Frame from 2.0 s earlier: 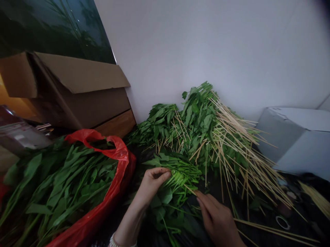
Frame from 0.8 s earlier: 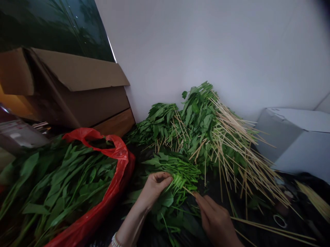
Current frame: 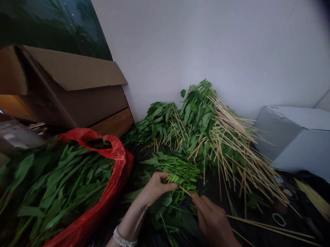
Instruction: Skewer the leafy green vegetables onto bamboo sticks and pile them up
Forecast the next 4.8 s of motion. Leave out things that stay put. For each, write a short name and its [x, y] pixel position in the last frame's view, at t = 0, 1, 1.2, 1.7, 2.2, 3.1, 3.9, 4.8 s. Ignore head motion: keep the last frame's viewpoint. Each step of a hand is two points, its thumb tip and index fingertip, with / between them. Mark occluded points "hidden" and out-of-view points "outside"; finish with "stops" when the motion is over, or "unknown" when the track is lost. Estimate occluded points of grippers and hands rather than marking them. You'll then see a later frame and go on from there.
bamboo skewer with greens: [183, 189] [182, 192] [184, 185] stops
leafy green sprig: hidden [160, 160] [159, 158] [160, 171] [161, 173] [162, 174] [162, 175] [165, 179]
left hand: [180, 186]/[181, 183] [179, 160]/[181, 158] [171, 156]/[173, 152] [171, 167]/[173, 165] [173, 170]/[172, 168] [174, 171]/[173, 172] [173, 174]/[175, 170] [176, 175]/[177, 176]
right hand: [200, 206]/[190, 193] [197, 204]/[191, 200] [199, 201]/[192, 194] stops

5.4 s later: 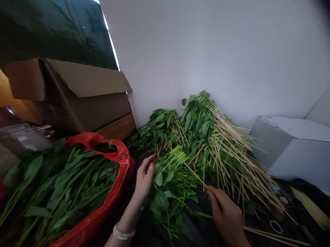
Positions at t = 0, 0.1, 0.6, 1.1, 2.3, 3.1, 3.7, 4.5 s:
bamboo skewer with greens: [189, 167] [196, 157] [195, 156] [168, 111] [167, 123] [171, 124] stops
bamboo skewer: [253, 232] [253, 232] [253, 232] [253, 232] [253, 232] [232, 223] [197, 188] [193, 193]
left hand: [155, 163]/[157, 156] [151, 166]/[154, 157] [166, 179]/[160, 164] [168, 181]/[161, 162] [160, 171]/[157, 160] [177, 186]/[177, 186] [170, 169]/[172, 166] [175, 174]/[178, 172]
right hand: [210, 196]/[205, 189] [214, 192]/[209, 186] [218, 192]/[212, 183] [188, 130]/[182, 128] [172, 132]/[172, 129] [225, 213]/[220, 219] [200, 190]/[194, 186] [202, 197]/[195, 186]

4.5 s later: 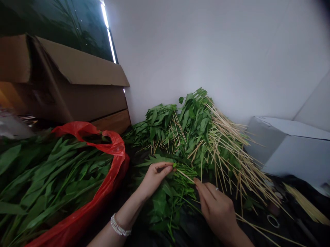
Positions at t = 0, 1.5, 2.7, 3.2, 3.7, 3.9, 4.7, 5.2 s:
bamboo skewer: [195, 183] [192, 185] [190, 207] [194, 184] [194, 184] [194, 183] [192, 184] [191, 185]
leafy green sprig: [164, 183] [168, 190] [175, 211] [176, 198] [176, 197] [176, 197] stops
leafy green sprig: hidden hidden [160, 173] [161, 175] [163, 176] [161, 175] [163, 179] [164, 181]
left hand: [174, 168]/[176, 166] [179, 175]/[179, 176] [173, 176]/[177, 174] [170, 165]/[173, 162] [177, 174]/[179, 168] [172, 167]/[174, 162] [175, 172]/[176, 168] [175, 174]/[175, 172]
right hand: [201, 191]/[194, 180] [199, 196]/[190, 184] [195, 215]/[186, 204] [200, 192]/[192, 184] [199, 191]/[193, 183] [200, 192]/[193, 182] [200, 194]/[192, 181] [199, 196]/[190, 185]

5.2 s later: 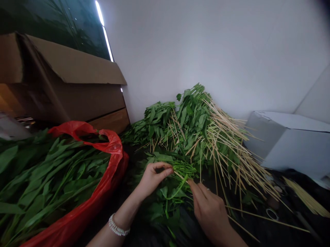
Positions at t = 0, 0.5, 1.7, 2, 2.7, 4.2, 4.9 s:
bamboo skewer: [188, 181] [187, 183] [178, 197] [189, 180] [189, 181] [188, 181] [186, 183]
leafy green sprig: hidden hidden [163, 171] [159, 170] [161, 174] [162, 176] [164, 182]
left hand: [173, 171]/[173, 169] [177, 174]/[176, 175] [173, 170]/[175, 168] [167, 162]/[168, 158] [170, 165]/[173, 162] [173, 170]/[175, 164] [176, 174]/[175, 174]
right hand: [197, 192]/[188, 181] [197, 195]/[187, 183] [187, 206]/[178, 193] [197, 192]/[189, 180] [196, 190]/[189, 179] [195, 192]/[188, 180] [194, 193]/[186, 183]

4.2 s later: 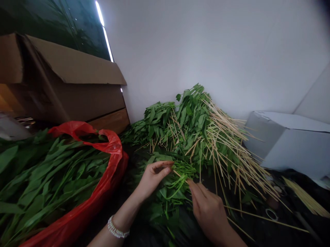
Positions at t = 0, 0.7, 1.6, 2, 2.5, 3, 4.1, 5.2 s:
bamboo skewer: [187, 181] [185, 183] [207, 167] [206, 167] [204, 168] [193, 175] [188, 181] [188, 181]
leafy green sprig: [161, 176] [163, 182] hidden hidden hidden hidden hidden hidden
leafy green sprig: hidden hidden hidden [199, 214] [198, 211] [157, 171] [162, 178] [161, 177]
left hand: [173, 170]/[174, 165] [175, 174]/[174, 174] [199, 210]/[206, 204] [199, 220]/[210, 210] [200, 214]/[203, 212] [165, 163]/[164, 162] [171, 171]/[172, 165] [171, 170]/[169, 166]
right hand: [194, 192]/[187, 180] [193, 193]/[185, 183] [211, 177]/[207, 168] [211, 177]/[206, 168] [208, 177]/[204, 169] [199, 185]/[193, 176] [196, 191]/[187, 180] [196, 192]/[188, 180]

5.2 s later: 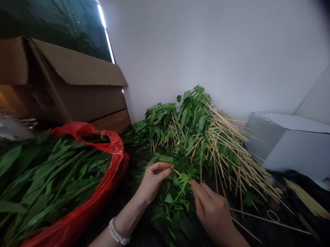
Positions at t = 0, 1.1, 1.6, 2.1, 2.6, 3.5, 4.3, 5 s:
bamboo skewer: [189, 181] [216, 175] [209, 186] [206, 183] [194, 178] [191, 180] [190, 181] [195, 177]
leafy green sprig: hidden hidden [168, 186] [162, 179] [156, 171] [163, 178] [165, 179] [168, 176]
left hand: [172, 171]/[171, 166] [168, 166]/[175, 167] [181, 194]/[185, 196] unknown
right hand: [197, 192]/[189, 181] [219, 185]/[214, 177] [213, 196]/[207, 187] [211, 194]/[205, 185] [202, 189]/[194, 178] [199, 190]/[192, 180] [199, 192]/[191, 182] [205, 186]/[197, 178]

